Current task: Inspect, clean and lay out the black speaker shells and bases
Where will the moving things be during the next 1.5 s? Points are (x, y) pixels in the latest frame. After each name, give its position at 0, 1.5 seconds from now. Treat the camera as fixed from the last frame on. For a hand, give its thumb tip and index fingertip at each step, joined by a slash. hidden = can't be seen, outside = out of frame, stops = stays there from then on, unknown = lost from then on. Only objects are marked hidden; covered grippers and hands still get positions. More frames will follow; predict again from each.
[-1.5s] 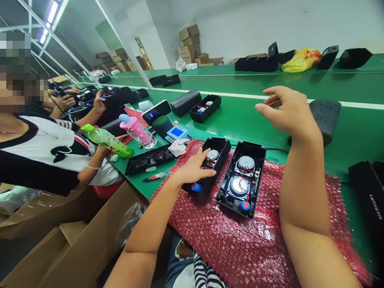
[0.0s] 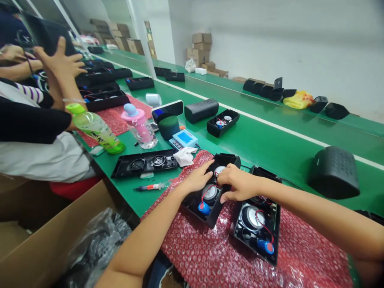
black speaker base with drivers: (258, 218) (252, 205)
right hand: (218, 204)/(223, 192) (272, 239)/(267, 219)

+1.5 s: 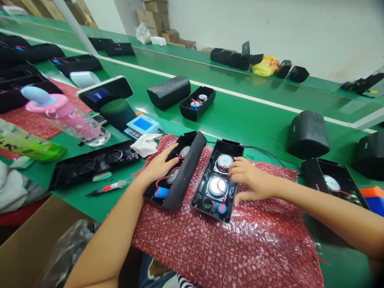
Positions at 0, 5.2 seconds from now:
black speaker base with drivers: (177, 170) (167, 154)
black speaker base with drivers: (218, 180) (209, 174)
black speaker base with drivers: (331, 186) (279, 180)
left hand: (179, 158)/(176, 144) (155, 141)/(159, 144)
right hand: (234, 206)/(234, 189) (295, 173)/(317, 189)

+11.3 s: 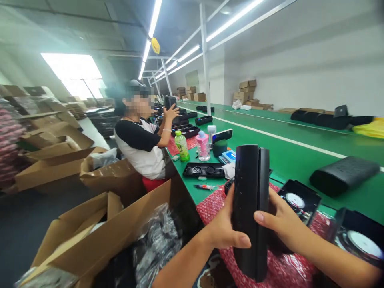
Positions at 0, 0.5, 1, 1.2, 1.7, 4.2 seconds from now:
black curved speaker shell: (263, 210) (316, 199) (303, 165) (261, 179) (246, 182) (228, 184)
black curved speaker shell: (245, 210) (233, 198) (207, 201) (206, 208) (208, 206) (249, 197)
left hand: (250, 243)/(242, 181) (212, 212)/(263, 202) (191, 206)/(225, 198) (192, 210)/(214, 197) (199, 212)/(221, 202) (227, 199)/(266, 227)
right hand: (249, 212)/(242, 183) (352, 205)/(289, 190) (311, 182)/(288, 147) (283, 178)/(253, 161) (261, 176)/(238, 172) (263, 175)/(234, 182)

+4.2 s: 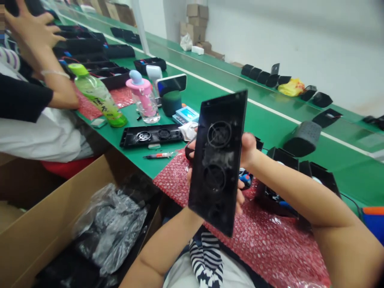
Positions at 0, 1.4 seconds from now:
black curved speaker shell: (217, 160) (254, 156)
left hand: (190, 167)/(232, 183) (246, 166)/(235, 152)
right hand: (240, 132)/(198, 146) (266, 156)/(236, 146)

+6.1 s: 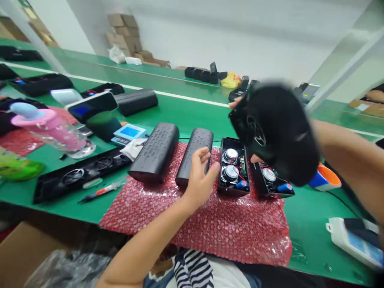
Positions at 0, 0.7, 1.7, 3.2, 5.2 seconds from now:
left hand: (215, 161)/(207, 150) (222, 203)/(226, 194) (224, 204)/(227, 195) outside unknown

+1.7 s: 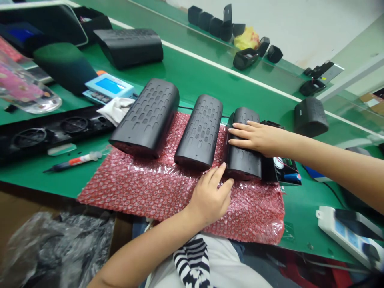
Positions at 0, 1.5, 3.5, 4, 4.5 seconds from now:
black curved speaker shell: hidden hidden hidden outside (227, 100)
left hand: (228, 189)/(232, 180) outside unknown

